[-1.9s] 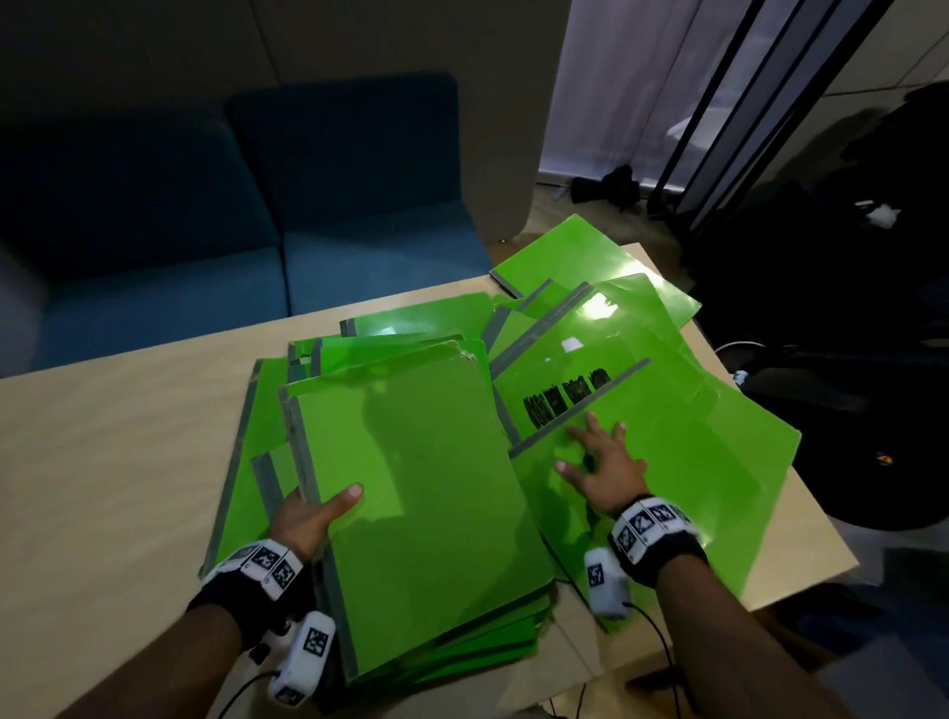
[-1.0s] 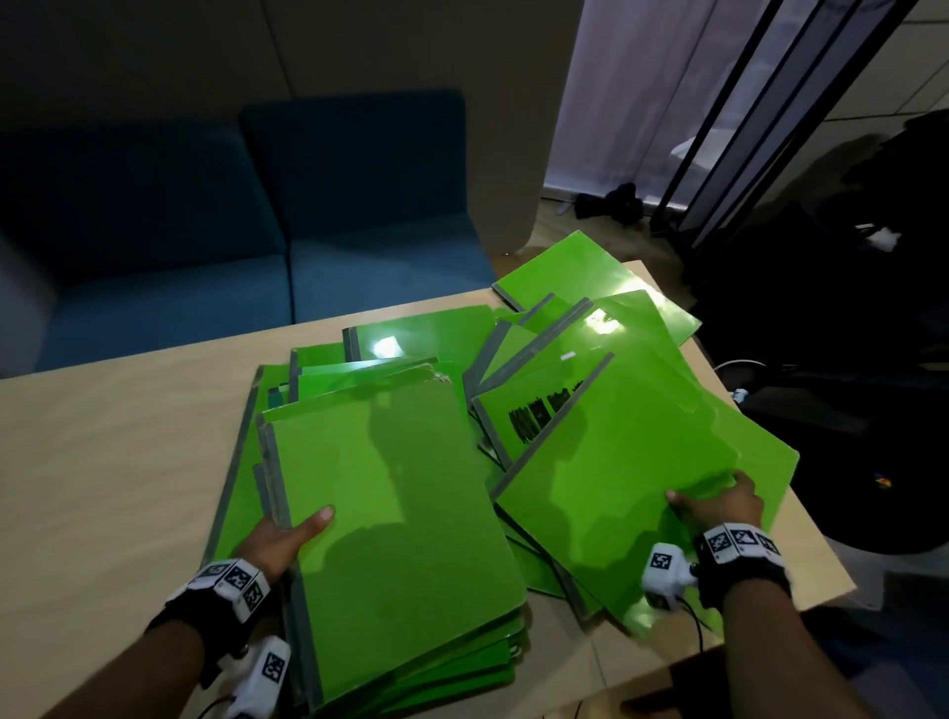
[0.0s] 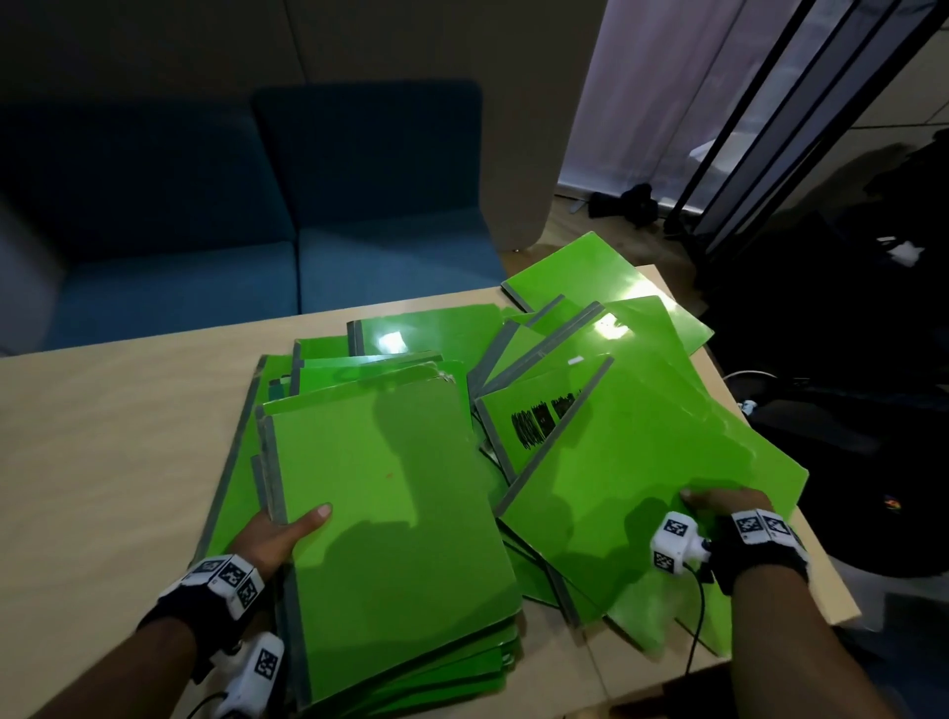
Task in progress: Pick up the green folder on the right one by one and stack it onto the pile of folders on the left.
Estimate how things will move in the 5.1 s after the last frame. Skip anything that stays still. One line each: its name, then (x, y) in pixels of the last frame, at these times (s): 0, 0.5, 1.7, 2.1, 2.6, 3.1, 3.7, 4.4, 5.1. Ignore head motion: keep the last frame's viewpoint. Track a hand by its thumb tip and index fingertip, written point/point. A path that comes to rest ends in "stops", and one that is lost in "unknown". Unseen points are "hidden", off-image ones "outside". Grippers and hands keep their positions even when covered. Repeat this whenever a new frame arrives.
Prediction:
stack of green folders: (390, 534) (386, 530) (388, 530) (393, 535) (389, 539) (377, 548) (360, 565) (361, 545) (362, 553)
plain green folder: (623, 486) (579, 480) (388, 521) (396, 527) (392, 531) (382, 540) (344, 567) hidden hidden
green folder with torn white label: hidden hidden (601, 426) (605, 427) (609, 447) (601, 458) (469, 451) (364, 539) (364, 544)
plain green folder: hidden hidden hidden hidden hidden hidden hidden (545, 437) (548, 382)
left hand: (330, 509)/(318, 521) (330, 510)/(319, 509) (337, 502)/(303, 500) (337, 504)/(296, 518) (321, 517)/(304, 523) (317, 525)/(293, 535) (314, 524)/(292, 533) (290, 537)/(283, 527) (295, 544)/(287, 528)
right hand: (678, 494)/(719, 501) (630, 397)/(665, 370) (460, 457)/(476, 429) (611, 465)/(686, 460) (637, 474)/(698, 477) (644, 467)/(663, 476) (532, 405)/(561, 368) (569, 455)/(644, 475) (599, 361)/(643, 339)

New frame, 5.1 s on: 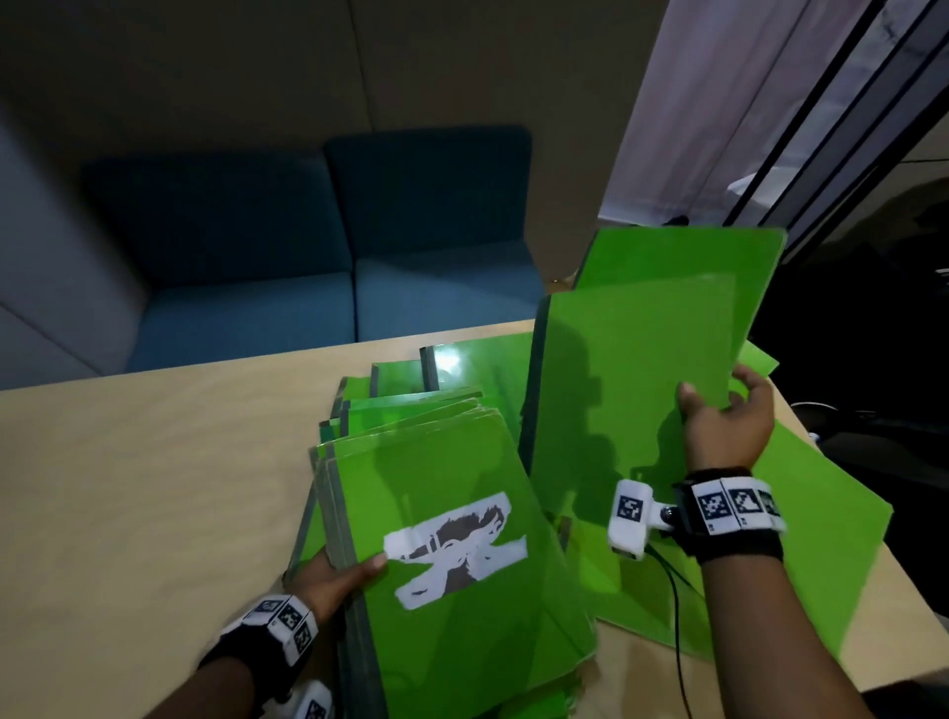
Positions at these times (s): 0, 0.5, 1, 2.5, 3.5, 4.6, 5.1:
stack of green folders: (448, 571) (408, 591) (440, 585) (301, 597) (305, 618) (273, 633) (234, 653)
green folder with torn white label: (457, 560) (387, 588) hidden hidden hidden hidden hidden
plain green folder: (630, 408) (501, 507) (446, 584) (306, 603) (311, 630) (276, 641) (239, 661)
plain green folder: (482, 366) (482, 366) (482, 366) (482, 366) (482, 366) (540, 420) (487, 538)
left hand: (392, 558)/(373, 543) (395, 549)/(374, 544) (394, 549)/(366, 544) (192, 609)/(210, 585) (208, 519)/(171, 495) (192, 556)/(169, 598) (144, 586)/(131, 631)
right hand: (685, 388)/(729, 368) (574, 451)/(586, 421) (500, 519)/(531, 496) (287, 465)/(296, 420) (355, 473)/(405, 453) (440, 532)/(458, 484) (474, 539)/(527, 497)

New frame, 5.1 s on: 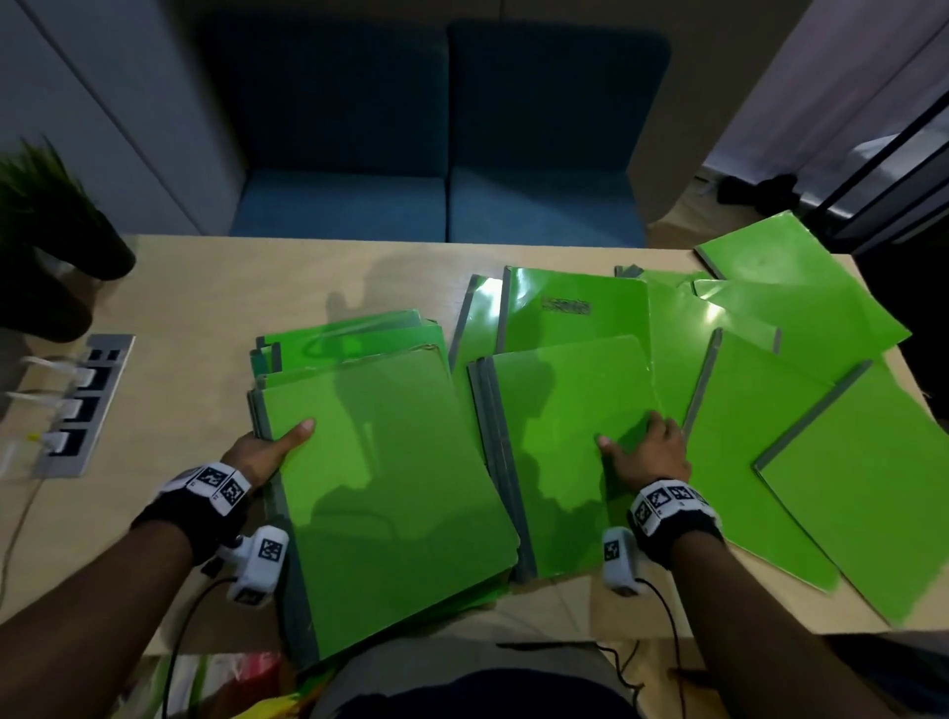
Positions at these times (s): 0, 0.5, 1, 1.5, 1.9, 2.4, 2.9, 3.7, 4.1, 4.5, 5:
stack of green folders: (381, 492) (390, 496) (362, 514) (372, 483) (387, 481) (374, 486) (370, 486) (369, 488) (360, 488) (358, 476) (357, 479)
plain green folder: (385, 500) (394, 503) (356, 538) hidden hidden hidden hidden hidden hidden hidden hidden
plain green folder: (568, 452) (570, 447) (465, 365) (376, 484) (389, 483) (376, 485) (370, 486) (367, 491) (359, 487) (352, 474) (353, 479)
green folder with scribbled-out label: (575, 314) (575, 314) (575, 314) (575, 314) (538, 362) (538, 361) (653, 281) (467, 378) (451, 358) (451, 361) (435, 224)
left hand: (315, 422)/(297, 458) (314, 422)/(295, 458) (304, 416)/(284, 450) (293, 409)/(291, 448) (321, 428)/(290, 450) (306, 434)/(285, 456) (294, 436)/(266, 470) (295, 443)/(282, 454) (287, 438)/(267, 466) (281, 430)/(264, 451) (279, 430)/(266, 453)
right hand: (598, 440)/(649, 414) (625, 400)/(664, 397) (527, 325)/(566, 318) (437, 431)/(469, 400) (593, 400)/(653, 390) (593, 391)/(645, 391) (700, 326)/(727, 338) (547, 389)/(593, 368) (545, 382)/(574, 361) (543, 341)/(588, 368) (540, 219)/(563, 204)

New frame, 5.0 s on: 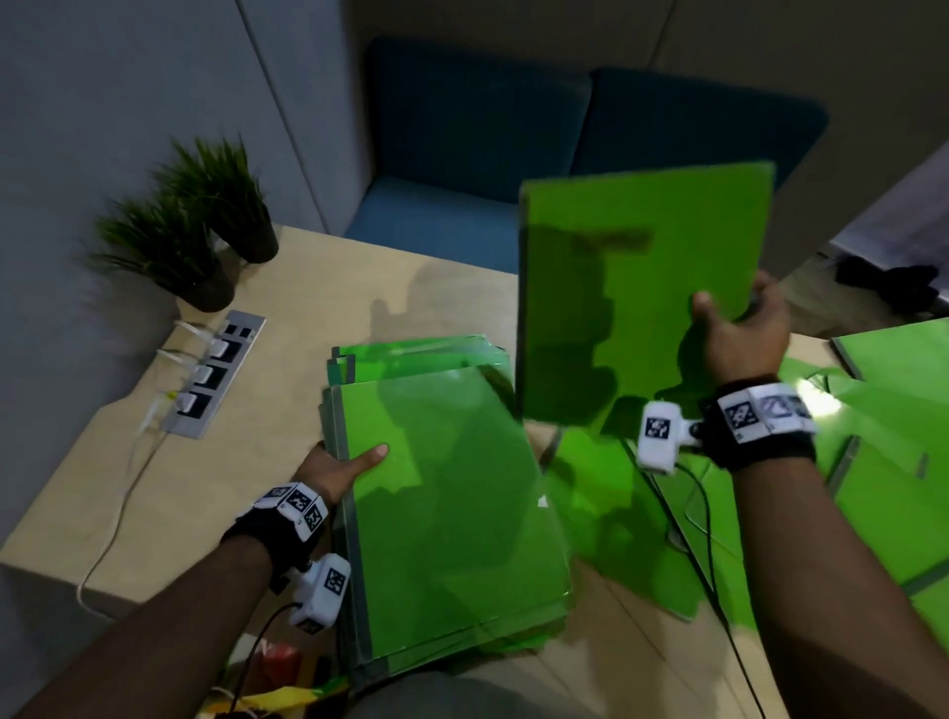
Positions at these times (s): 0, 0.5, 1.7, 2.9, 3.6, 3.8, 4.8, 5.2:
stack of green folders: (445, 507) (445, 506) (435, 514) (412, 480) (723, 432) (758, 462) (761, 525) (755, 528)
green folder with scribbled-out label: (641, 304) (447, 499) (454, 524) (432, 491) (813, 461) (854, 487) (851, 539) (837, 539)
plain green folder: hidden hidden (682, 474) (906, 548) hidden hidden hidden (930, 589)
plain green folder: (882, 519) (882, 519) (882, 519) hidden (894, 590) (926, 595) outside outside
left hand: (389, 444)/(361, 457) (355, 409)/(347, 436) (385, 455)/(364, 452) (346, 448)/(343, 444) (673, 377)/(675, 370) (720, 400)/(709, 401) (738, 453)/(689, 450) (738, 450)/(653, 439)
right hand: (694, 291)/(720, 280) (514, 450)/(534, 407) (598, 499)/(614, 467) outside (861, 608)/outside (901, 605)/outside outside outside

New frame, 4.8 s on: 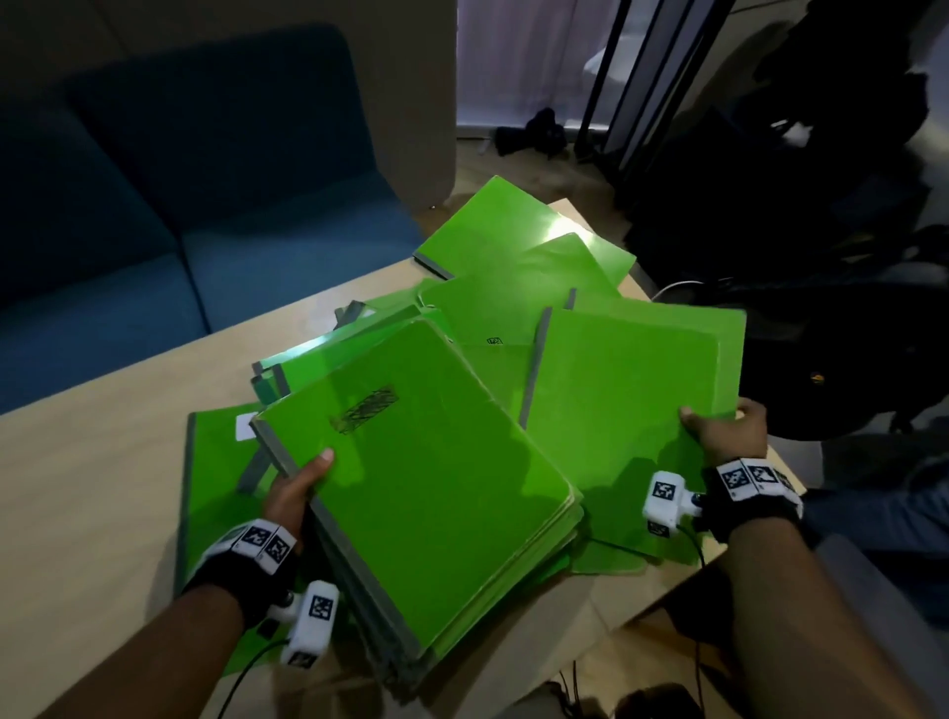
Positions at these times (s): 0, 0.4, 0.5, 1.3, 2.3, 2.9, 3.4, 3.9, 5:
stack of green folders: (415, 477) (421, 478) (420, 479) (390, 535) (388, 580) (375, 576) (375, 570) (391, 578) (363, 584)
plain green folder: hidden (554, 427) (554, 427) (554, 427) (554, 427) (554, 427) (554, 427) (554, 427) (507, 430)
plain green folder: (623, 422) (684, 275) (589, 325) (393, 542) (391, 586) (373, 582) (371, 576) (390, 585) (368, 591)
plain green folder: (660, 400) (691, 250) (589, 308) hidden hidden hidden hidden hidden hidden
left hand: (335, 445)/(330, 453) (329, 445)/(309, 458) (330, 446)/(313, 457) (307, 482)/(296, 474) (296, 549)/(267, 513) (296, 544)/(262, 512) (285, 561)/(262, 509) (308, 538)/(256, 509) (257, 558)/(240, 525)
right hand: (677, 410)/(727, 410) (764, 253)/(790, 212) (663, 280)/(684, 249) (461, 475)/(484, 428) (290, 500)/(307, 448) (222, 473)/(236, 432) (234, 456)/(256, 419) (296, 400)/(307, 373) (520, 363)/(575, 353)

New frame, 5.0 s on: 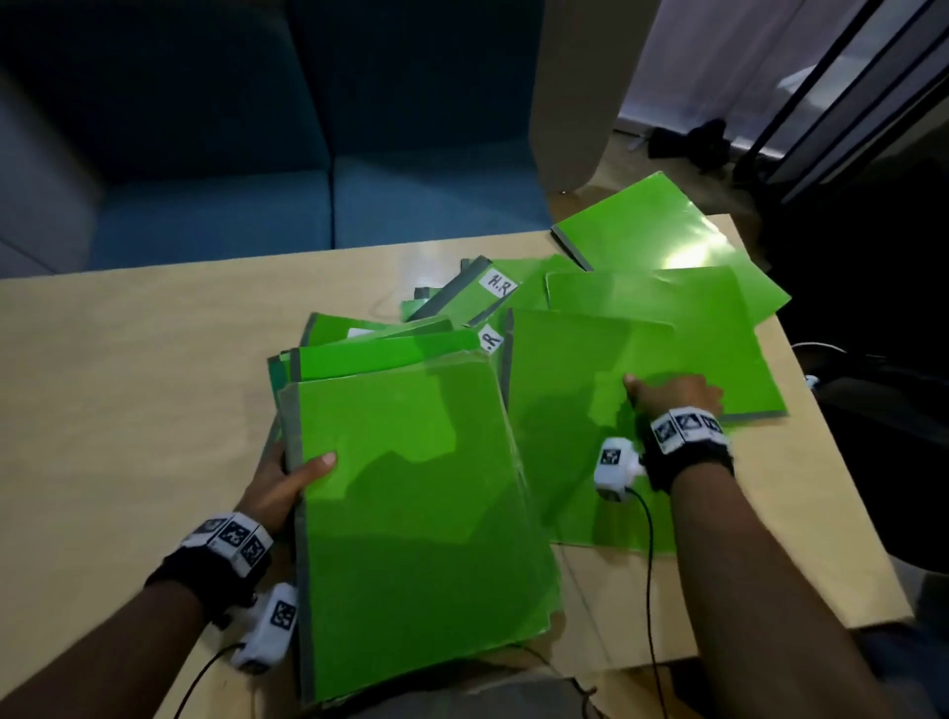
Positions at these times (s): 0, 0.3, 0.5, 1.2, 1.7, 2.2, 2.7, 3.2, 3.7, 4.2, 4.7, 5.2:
plain green folder: (590, 430) (597, 375) (620, 328) (621, 399) (635, 427) (660, 394) (643, 283) (434, 480) (446, 505) (427, 530) stops
green folder with small black scribble: (690, 319) (690, 319) hidden hidden hidden (639, 382) (579, 235) (405, 331) (376, 351) (383, 370) hidden hidden
plain green folder: hidden hidden (622, 484) (622, 484) (622, 484) (622, 484) (622, 484) (622, 484) (622, 484) (622, 484) (615, 420) (620, 452)
left hand: (335, 458)/(332, 423) (340, 461)/(328, 416) (335, 459)/(326, 413) (339, 456)/(326, 414) (343, 461)/(327, 419) (340, 461)/(321, 422) (344, 468)/(325, 425) (320, 444)/(329, 414) (306, 459)/(315, 426) (335, 460)/(311, 435) (333, 465)/(310, 424) (331, 464)/(310, 427)
right hand: (628, 368)/(688, 378) (660, 330)/(693, 325) (656, 257)/(673, 219) (622, 346)/(648, 309) (640, 377)/(678, 316) (690, 329)/(714, 327) (700, 252)/(704, 232) (480, 395)/(517, 374) (422, 361)/(441, 322) (431, 374)/(443, 363) (600, 378)/(650, 329) (615, 393)/(663, 353)

